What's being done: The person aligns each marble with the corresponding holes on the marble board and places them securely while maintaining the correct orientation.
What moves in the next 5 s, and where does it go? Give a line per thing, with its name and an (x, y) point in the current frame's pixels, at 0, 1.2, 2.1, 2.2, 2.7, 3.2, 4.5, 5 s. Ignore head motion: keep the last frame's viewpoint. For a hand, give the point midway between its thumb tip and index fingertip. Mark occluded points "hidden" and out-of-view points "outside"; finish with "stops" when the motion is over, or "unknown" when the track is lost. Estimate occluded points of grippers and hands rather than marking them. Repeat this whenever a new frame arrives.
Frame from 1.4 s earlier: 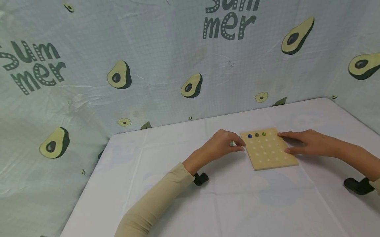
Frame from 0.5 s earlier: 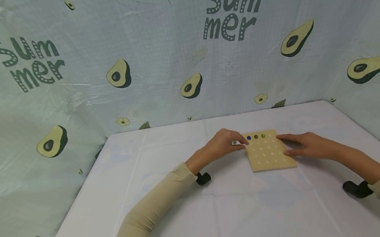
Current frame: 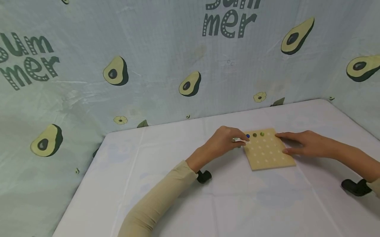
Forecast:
amber glass marble: (247, 142) (252, 139) (261, 135) (261, 134) (265, 129) (271, 127) (270, 134) (270, 134)
left hand: (244, 144) (250, 141) (258, 135) (259, 134) (263, 130) (269, 126) (268, 133) (267, 135)

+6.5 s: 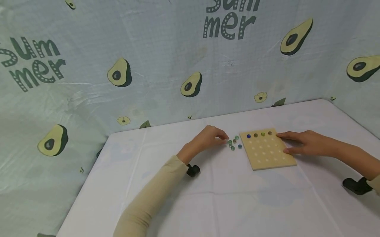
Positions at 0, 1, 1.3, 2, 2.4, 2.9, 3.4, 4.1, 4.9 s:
green glass marble: (230, 142) (230, 141) (230, 142) (228, 140) (222, 134) (217, 132) (222, 134) (231, 136) (236, 137)
left hand: (224, 141) (228, 143) (227, 143) (224, 141) (220, 135) (216, 133) (220, 135) (229, 137) (234, 138)

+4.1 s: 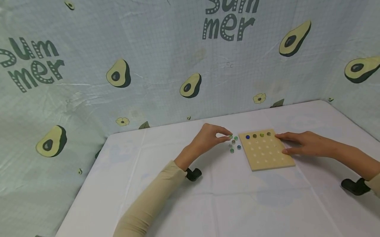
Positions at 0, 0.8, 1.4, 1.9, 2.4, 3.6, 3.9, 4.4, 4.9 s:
green glass marble: (230, 136) (236, 138) (240, 139) (244, 140) (246, 139) (249, 141) stops
left hand: (228, 138) (233, 139) (238, 139) (242, 140) (243, 140) (247, 141) (248, 142) (247, 142) (244, 138)

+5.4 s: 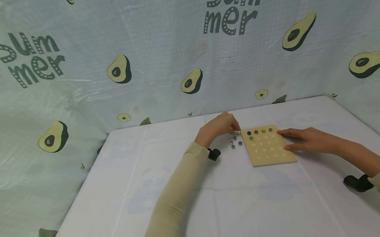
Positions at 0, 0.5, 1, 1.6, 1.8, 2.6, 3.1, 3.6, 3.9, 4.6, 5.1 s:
teal-green glass marble: (237, 134) (237, 134) (237, 134) (236, 131) (236, 130) (237, 132) (241, 133) (247, 133) (253, 132) (257, 132) (258, 135)
left hand: (235, 134) (236, 134) (236, 135) (234, 132) (233, 132) (233, 134) (238, 135) (245, 135) (250, 134) (254, 134) (255, 135)

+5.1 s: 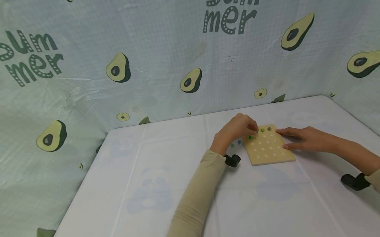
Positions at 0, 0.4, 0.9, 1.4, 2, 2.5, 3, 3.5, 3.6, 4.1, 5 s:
left hand: (254, 134) (256, 135) (257, 136) (257, 137) (258, 134) (237, 134) (227, 140) (228, 142) stops

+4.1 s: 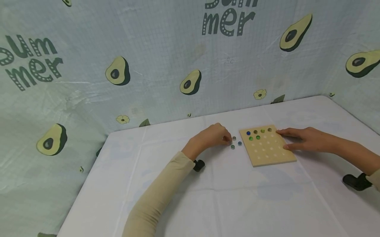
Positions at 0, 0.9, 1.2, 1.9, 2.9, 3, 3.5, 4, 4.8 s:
clear glass marble: (230, 142) (230, 141) (227, 138) (231, 135) (241, 135) (242, 135) (249, 134) (257, 134) (262, 133)
left hand: (228, 144) (228, 144) (225, 140) (229, 136) (238, 136) (239, 136) (247, 135) (254, 136) (259, 135)

